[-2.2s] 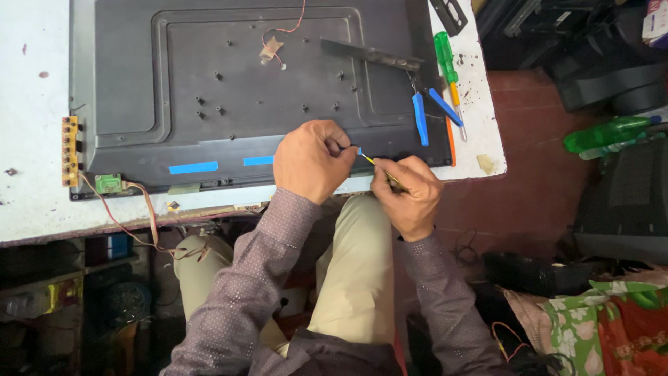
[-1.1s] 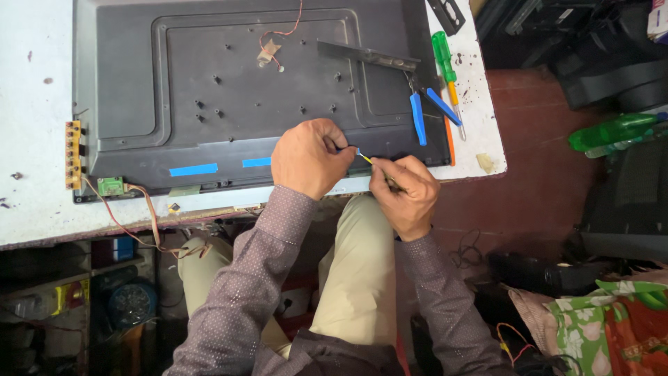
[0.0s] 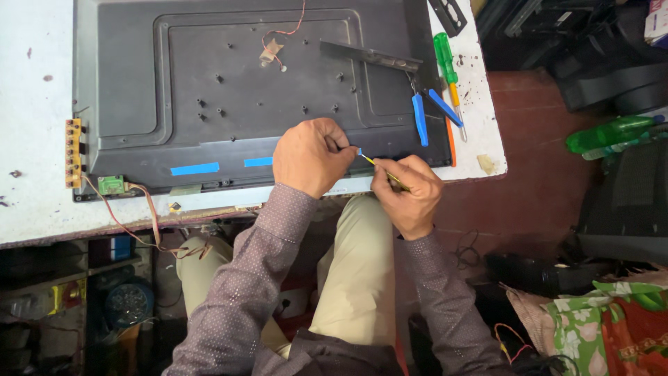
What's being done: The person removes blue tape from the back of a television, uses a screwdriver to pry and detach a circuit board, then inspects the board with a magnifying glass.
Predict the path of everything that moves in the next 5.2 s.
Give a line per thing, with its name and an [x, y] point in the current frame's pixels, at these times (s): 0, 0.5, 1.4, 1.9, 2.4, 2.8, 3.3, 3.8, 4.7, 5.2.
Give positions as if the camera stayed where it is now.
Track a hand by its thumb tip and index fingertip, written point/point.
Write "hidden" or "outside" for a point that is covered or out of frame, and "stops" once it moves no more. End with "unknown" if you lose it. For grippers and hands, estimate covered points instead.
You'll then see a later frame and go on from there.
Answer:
small yellow screwdriver: [386, 173] [391, 156] [378, 143] [343, 128] [353, 115] [363, 105] [379, 97] [330, 54] [397, 17] [411, 6]
blue tape strip: [358, 151] [358, 151] [358, 151] [304, 102] [301, 93] [298, 85] [175, 194] hidden hidden hidden
left hand: [356, 152]/[340, 152] [360, 133]/[345, 134] [342, 119]/[328, 121] [306, 112]/[306, 103] [313, 96]/[309, 98] [309, 86]/[303, 84] [177, 198]/[166, 191] [187, 167]/[190, 147] outside outside
right hand: [380, 169]/[378, 158] [384, 149]/[384, 138] [369, 135]/[367, 124] [334, 123]/[332, 107] [347, 106]/[347, 95] [356, 99]/[358, 86] [368, 84]/[370, 76] [322, 52]/[320, 37] [390, 18]/[391, 2] [404, 10]/outside

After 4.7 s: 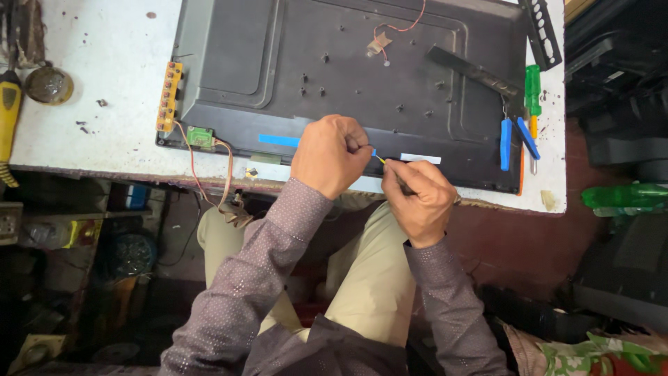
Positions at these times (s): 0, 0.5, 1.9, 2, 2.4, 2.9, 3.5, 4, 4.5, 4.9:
small yellow screwdriver: [395, 171] [407, 164] [405, 150] [406, 149] [403, 145] [409, 137] [419, 136] [419, 129] [423, 125] [445, 140]
left hand: [370, 148]/[362, 145] [382, 143]/[373, 139] [386, 125]/[376, 121] [386, 123]/[377, 120] [384, 121]/[375, 118] [388, 111]/[377, 108] [393, 110]/[381, 111] [401, 109]/[389, 109] [405, 110]/[394, 109] [405, 114]/[394, 112]
right hand: [389, 169]/[392, 160] [402, 163]/[404, 153] [400, 149]/[402, 139] [402, 148]/[403, 138] [399, 143]/[402, 134] [404, 134]/[408, 123] [413, 130]/[417, 120] [415, 136]/[416, 122] [421, 140]/[423, 118] [441, 136]/[440, 120]

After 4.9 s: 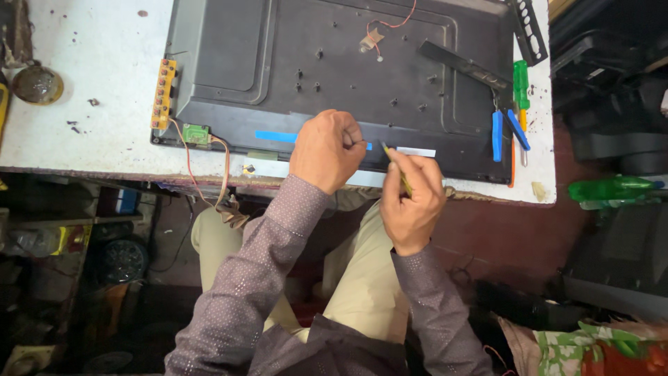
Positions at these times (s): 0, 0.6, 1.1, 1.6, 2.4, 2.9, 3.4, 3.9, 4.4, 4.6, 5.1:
small yellow screwdriver: [398, 170] [393, 173] [396, 171] [411, 170] [423, 168] [421, 166] [417, 167] [439, 168] [447, 174] [448, 174] [443, 169]
left hand: [362, 144]/[351, 143] [368, 143]/[359, 144] [376, 141]/[369, 142] [386, 142]/[378, 141] [397, 143]/[389, 144] [390, 142]/[384, 143] [386, 143]/[381, 142] [391, 158]/[398, 150] [385, 149]/[382, 147] [383, 145]/[382, 142] [376, 158]/[394, 136]
right hand: [394, 167]/[392, 152] [385, 167]/[388, 155] [391, 164]/[395, 152] [406, 162]/[410, 153] [417, 162]/[420, 153] [417, 159]/[419, 151] [410, 161]/[412, 152] [434, 161]/[437, 152] [442, 165]/[444, 157] [443, 163]/[443, 155] [439, 160]/[439, 152]

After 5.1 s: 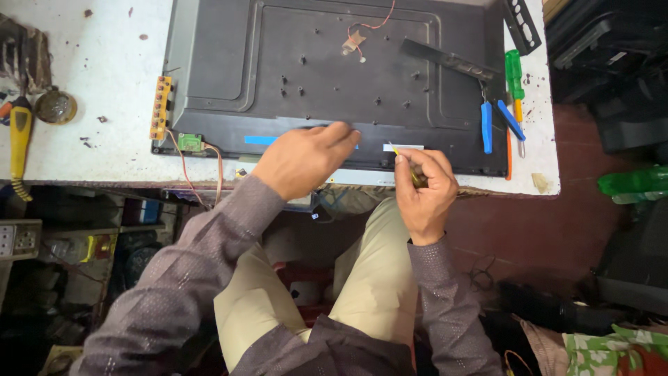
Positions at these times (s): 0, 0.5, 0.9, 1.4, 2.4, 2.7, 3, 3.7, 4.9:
small yellow screwdriver: [407, 167] [403, 165] [405, 163] [402, 161] [424, 153] [382, 171] [330, 172] [330, 155] [341, 153]
blue tape strip: [356, 147] [356, 147] [356, 147] hidden hidden [209, 229] [125, 252] outside hidden
left hand: [338, 160]/[353, 137] [348, 157]/[342, 151] [335, 151]/[338, 140] [339, 154]/[339, 148] [249, 143]/[251, 129] [224, 234]/[212, 208] [215, 253]/[201, 241] [290, 147]/[288, 140] [314, 132]/[312, 130]
right hand: [402, 158]/[402, 150] [398, 154]/[400, 148] [400, 154]/[401, 149] [396, 151]/[398, 146] [421, 148]/[421, 140] [374, 167]/[377, 158] [318, 165]/[321, 156] [319, 149]/[320, 140] [331, 144]/[333, 136]

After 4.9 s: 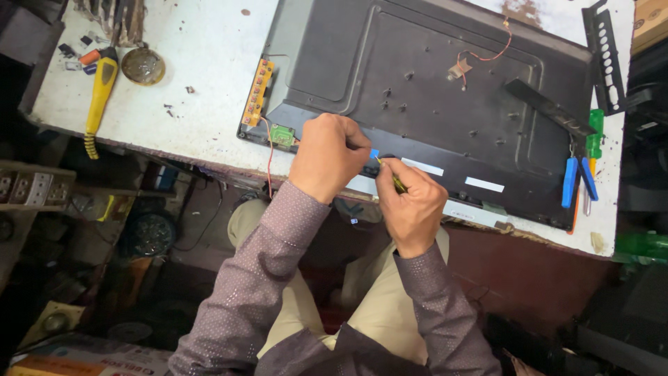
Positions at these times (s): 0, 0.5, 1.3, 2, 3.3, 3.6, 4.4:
small yellow screwdriver: [394, 178] [391, 181] [382, 185] [375, 186] [375, 187] [374, 187] [389, 192]
right hand: [384, 166]/[387, 157] [382, 168]/[384, 159] [372, 173]/[375, 163] [368, 174]/[371, 166] [370, 177]/[372, 169] [369, 179]/[371, 171] [384, 180]/[386, 172]

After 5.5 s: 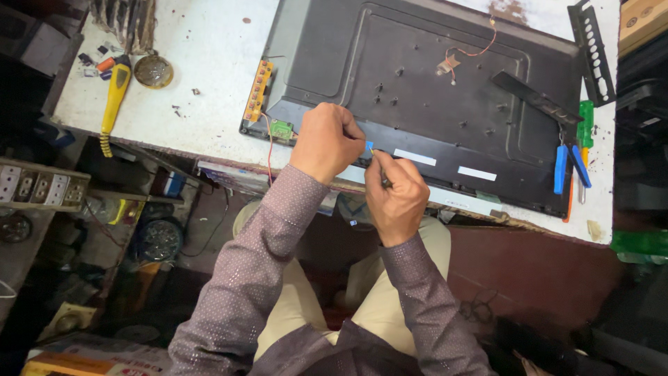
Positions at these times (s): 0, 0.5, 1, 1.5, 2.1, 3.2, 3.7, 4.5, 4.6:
small yellow screwdriver: [381, 172] [382, 172] [382, 172] [382, 172] [389, 154] [402, 162] stops
blue tape strip: [368, 145] [368, 145] [368, 145] [368, 145] [368, 145] [368, 145] [368, 145] [371, 163] hidden
right hand: [375, 162]/[376, 151] [373, 159]/[374, 149] [374, 160]/[375, 149] [374, 159]/[377, 150] [385, 156]/[384, 147] [398, 162]/[392, 153] stops

